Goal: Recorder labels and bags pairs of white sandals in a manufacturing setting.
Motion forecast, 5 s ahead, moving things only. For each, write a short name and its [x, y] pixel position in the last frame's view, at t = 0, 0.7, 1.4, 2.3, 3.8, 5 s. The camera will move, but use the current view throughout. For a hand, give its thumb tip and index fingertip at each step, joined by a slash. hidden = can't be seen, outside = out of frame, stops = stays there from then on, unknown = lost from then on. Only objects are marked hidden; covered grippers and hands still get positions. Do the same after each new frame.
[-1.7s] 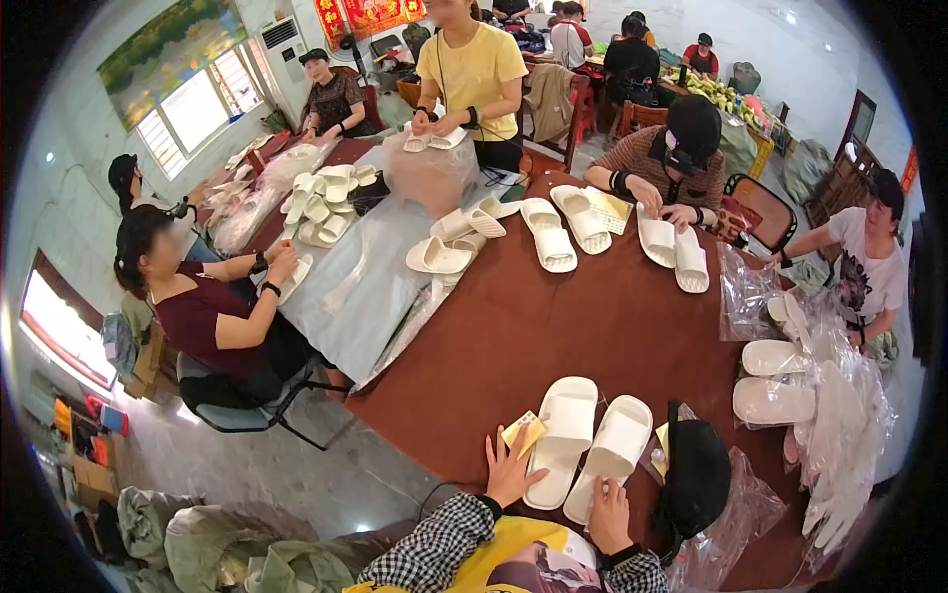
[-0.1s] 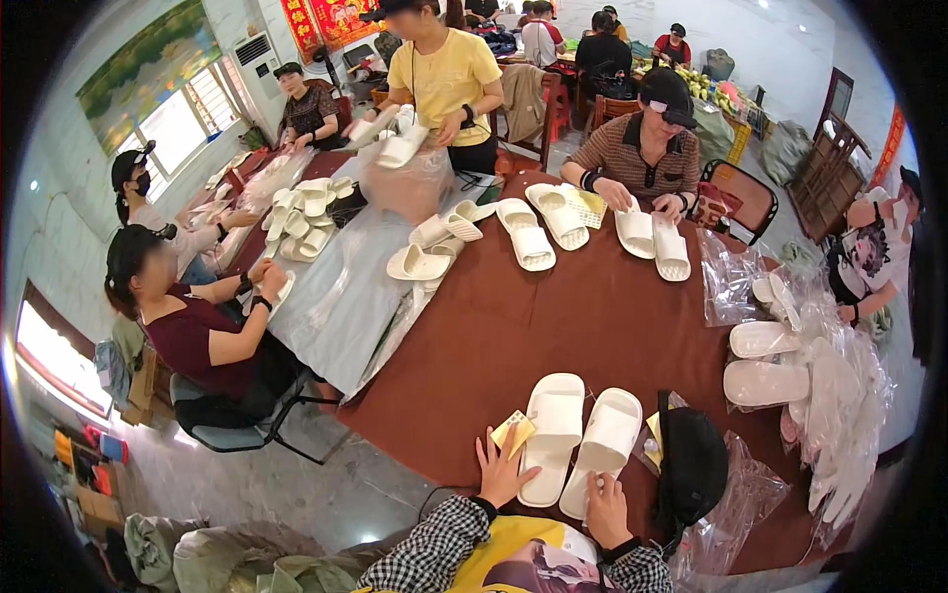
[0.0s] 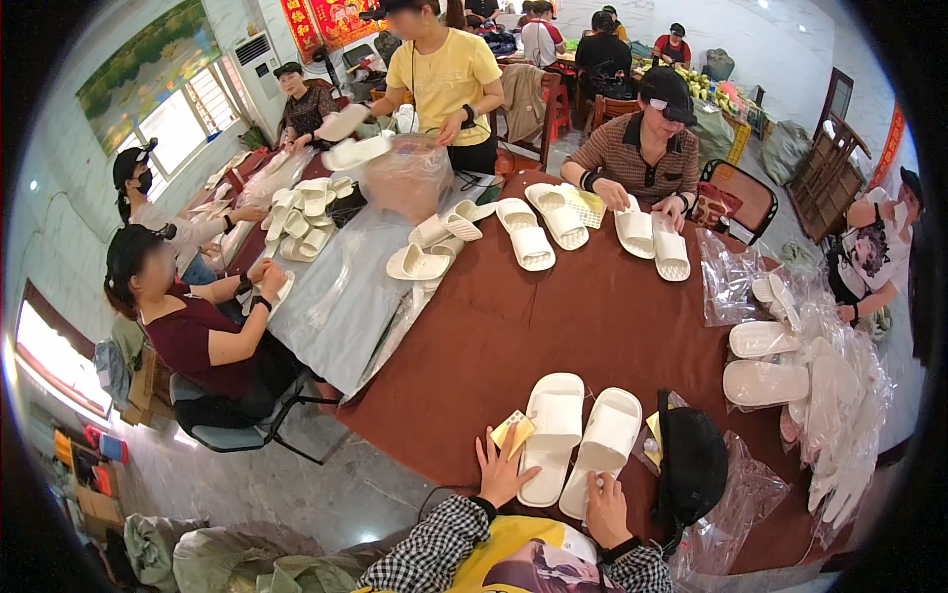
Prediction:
yellow sticker sheet: [512, 433] [515, 432] [514, 433] [510, 427] [453, 377] [557, 410]
white sandal: [550, 437] [550, 437] [550, 437] [550, 437] [436, 346] [377, 334]
white sandal: [601, 451] [601, 451] [601, 451] [597, 451] [481, 356] [386, 295]
left hand: [539, 469]/[524, 438] [541, 470]/[526, 438] [535, 471]/[519, 441] [533, 464]/[520, 435] [465, 409]/[456, 376] [565, 447]/[562, 416]
right hand: [592, 502]/[593, 475] [592, 499]/[593, 473] [588, 500]/[588, 473] [604, 480]/[626, 449] [574, 489]/[578, 458] [769, 416]/[763, 419]

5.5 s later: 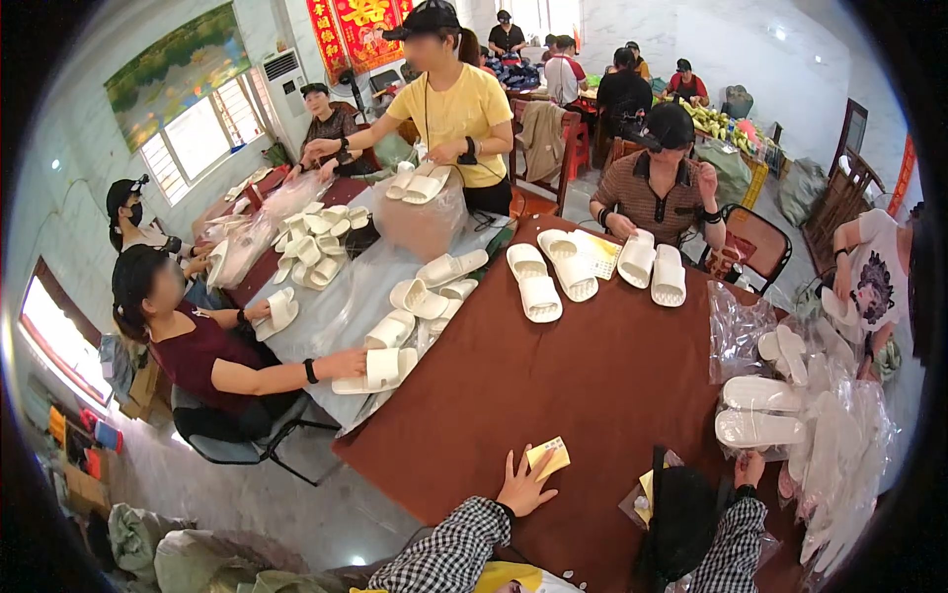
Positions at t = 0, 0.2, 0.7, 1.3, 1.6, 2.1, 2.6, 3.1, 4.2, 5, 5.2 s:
yellow sticker sheet: [548, 457] [543, 457] [565, 477] [474, 457] [468, 459] [474, 461] [475, 458] [473, 456] [492, 447] [477, 450] [456, 445]
white sandal: [760, 430] [740, 430] [600, 518] [539, 531] [539, 531] [539, 533] [539, 530] [534, 530] [523, 521] [551, 532] [567, 547]
white sandal: [763, 396] [736, 411] [633, 499] [568, 480] [568, 480] [570, 481] [570, 481] [566, 478] [561, 476] [583, 494] [596, 506]
clear plastic bag: [761, 415] [742, 423] [624, 507] [561, 506] [562, 506] [558, 505] [564, 503] [556, 501] [553, 493] [538, 485] [525, 482]
left hand: [556, 492]/[550, 464] [553, 493]/[546, 462] [569, 526]/[568, 473] [484, 482]/[481, 453] [479, 483]/[474, 456] [483, 481]/[481, 458] [480, 481]/[480, 454] [479, 478]/[476, 455] [501, 466]/[495, 451] [479, 454]/[475, 452] [458, 449]/[457, 447]
right hand: [751, 448]/[751, 451] [754, 444]/[755, 445] [669, 511]/[662, 495] [630, 527]/[628, 520] [619, 536]/[634, 519] [610, 517]/[609, 513] [618, 534]/[609, 524] [569, 536]/[566, 513] [552, 512]/[553, 501] [581, 528]/[579, 518] [594, 540]/[592, 532]

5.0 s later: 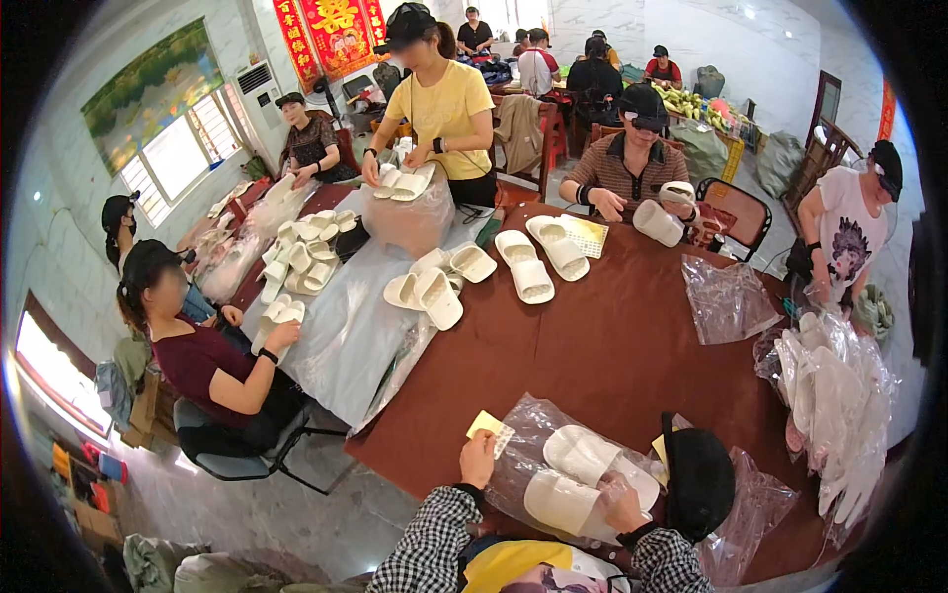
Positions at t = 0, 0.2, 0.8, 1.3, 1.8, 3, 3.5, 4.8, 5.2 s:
yellow sticker sheet: [490, 433] [469, 431] [366, 426] [448, 378] [689, 473] [648, 463] [636, 473] [625, 475] [641, 480]
white sandal: [575, 506] [592, 518] [617, 495] [568, 458] stops
white sandal: [600, 464] [614, 475] [646, 450] [627, 457] stops
clear plastic bag: [554, 463] [540, 461] [468, 411] [476, 370] [683, 455] [771, 558] [750, 532] [747, 509] [755, 510]
left hand: [493, 437]/[489, 436] [472, 434]/[470, 433] [369, 431]/[372, 431] [458, 398]/[451, 387] [674, 495]/[678, 492] [643, 481]/[647, 472] [630, 488]/[637, 479] [623, 494]/[627, 485] [635, 499]/[641, 487]
right hand: [602, 498]/[599, 489] [617, 509]/[613, 501] [645, 492]/[642, 477] [616, 472]/[607, 469] [707, 454]/[749, 404] [809, 567]/[805, 569] [795, 537]/[815, 526] [722, 522]/[729, 501] [723, 524]/[730, 501]

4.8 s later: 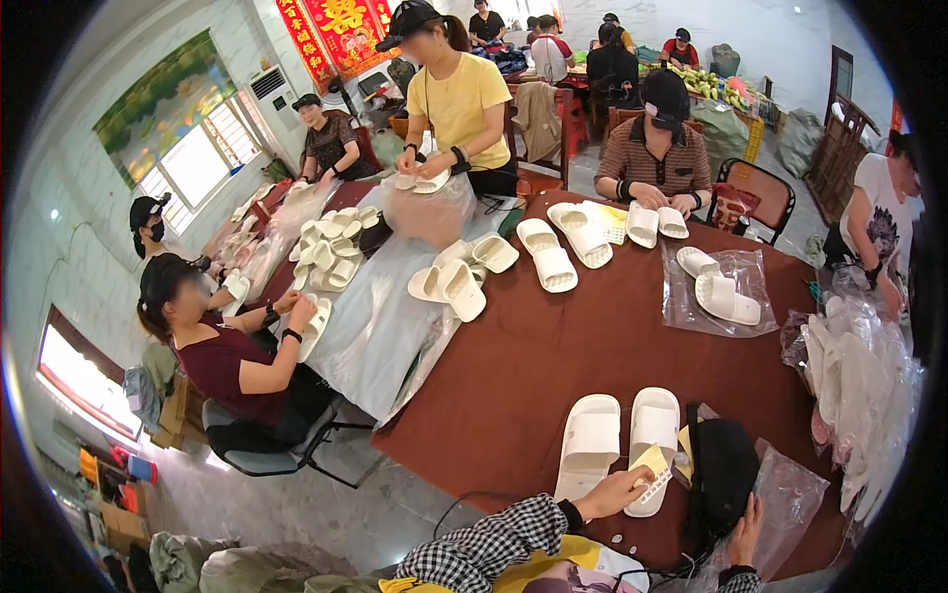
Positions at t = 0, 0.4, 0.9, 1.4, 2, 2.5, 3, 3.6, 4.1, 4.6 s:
yellow sticker sheet: [649, 467] [664, 473] [722, 462] [754, 534] [748, 525] [776, 516] [776, 487] [393, 429] [563, 421] [544, 437]
white sandal: [652, 446] [652, 446] [652, 446] [652, 446] [652, 446] [652, 446] [652, 446] [652, 446] [638, 450] [632, 457]
clear plastic bag: [770, 504] [779, 506] [778, 519] [785, 513] [788, 506] [796, 499] [786, 506] [772, 506] stops
left hand: [646, 487]/[651, 477] [658, 492]/[664, 480] [703, 498]/[728, 467] [726, 541]/[734, 535] [723, 534]/[727, 528] [750, 526]/[756, 519] [750, 508]/[763, 497] [421, 456]/[413, 435] [570, 453]/[567, 421] [565, 470]/[545, 429]
right hand: [745, 517]/[753, 496] [746, 519]/[754, 495] [735, 517]/[746, 495] [737, 516]/[759, 497] [729, 525]/[744, 502] [733, 522]/[749, 503] [754, 517]/[753, 507] [690, 478]/[690, 459] [663, 459]/[665, 430] [652, 490]/[660, 467]

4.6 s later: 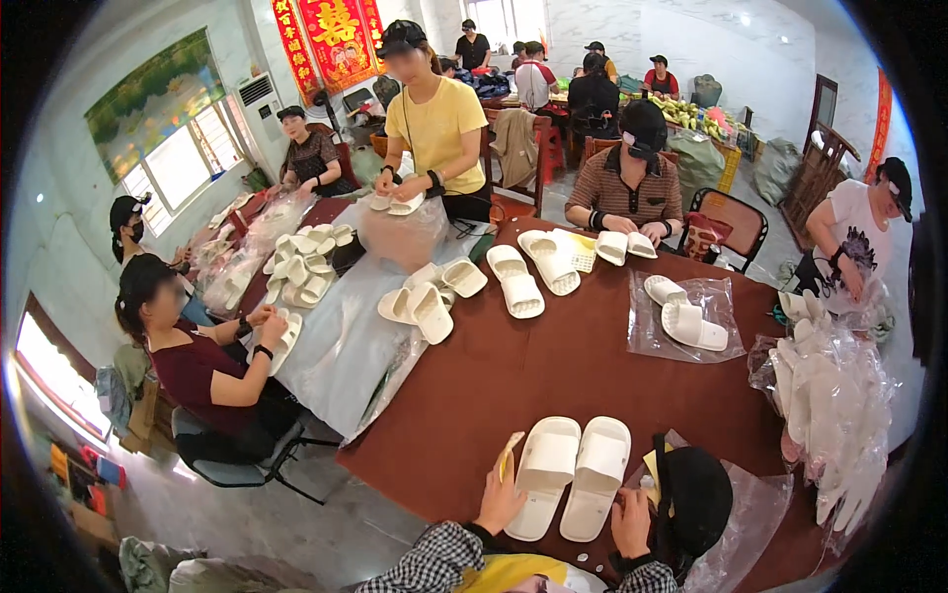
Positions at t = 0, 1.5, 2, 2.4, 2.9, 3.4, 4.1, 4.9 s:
yellow sticker sheet: [507, 457] [568, 542] stops
left hand: [528, 490]/[508, 449] [552, 555]/[565, 548] [553, 557]/[564, 552] [553, 557]/[565, 553] [553, 558]/[565, 553] [553, 557]/[564, 553] [559, 558]/[575, 554] [559, 556]/[574, 555]
right hand: [617, 510]/[624, 487] [611, 510]/[612, 504] [601, 508]/[605, 507] [603, 509]/[607, 508] [602, 510]/[605, 507] [599, 507]/[604, 503] [536, 496]/[540, 490] [537, 493]/[543, 487]

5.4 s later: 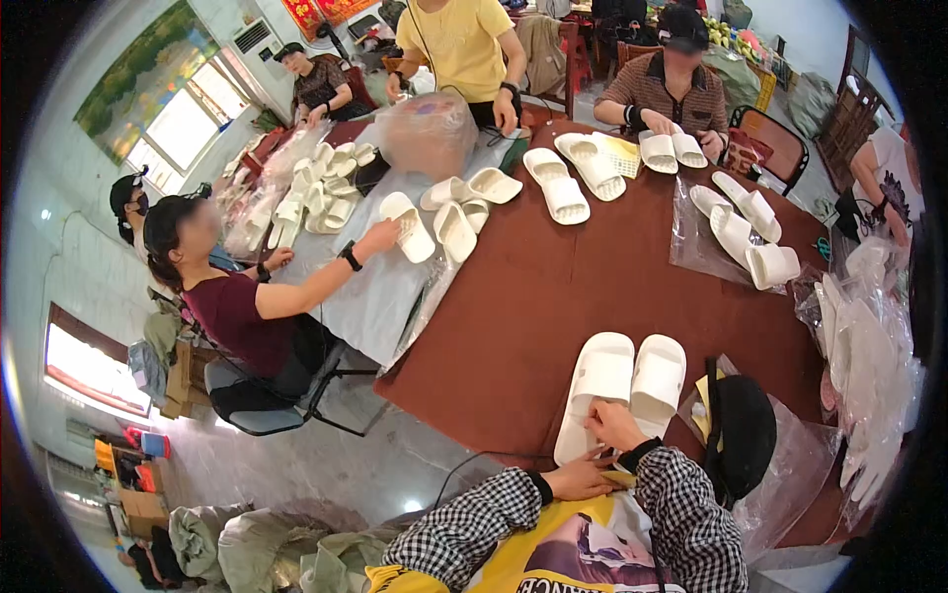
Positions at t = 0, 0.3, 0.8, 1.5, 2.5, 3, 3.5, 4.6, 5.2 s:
yellow sticker sheet: [618, 479] [617, 476] [616, 475] [620, 467] [535, 328] [484, 324] [615, 414] [594, 344] [595, 359]
white sandal: [595, 396] [595, 396] [595, 396] [595, 396] [553, 381] [533, 357] [420, 300] stops
white sandal: [655, 394] [655, 394] [655, 394] [655, 394] [648, 413] [617, 393] [611, 381] [465, 297] [465, 297]
white sandal: [772, 265] [772, 265] [772, 265] [772, 265] [772, 265] [772, 265] [772, 265] [772, 265] [808, 277]
left hand: [611, 490]/[623, 488] [609, 488]/[620, 486] [609, 488]/[620, 485] [600, 487]/[614, 483] [539, 367]/[542, 332] [515, 365]/[494, 325] [607, 440]/[612, 400] [597, 379]/[592, 340] [599, 390]/[594, 351]
right hand: [587, 420]/[594, 419] [587, 421]/[593, 416] [584, 422]/[590, 414] [642, 386]/[643, 384] [649, 414]/[665, 370] [639, 394]/[653, 362] [640, 410]/[640, 396] [806, 335]/[801, 329] [817, 302]/[815, 297]

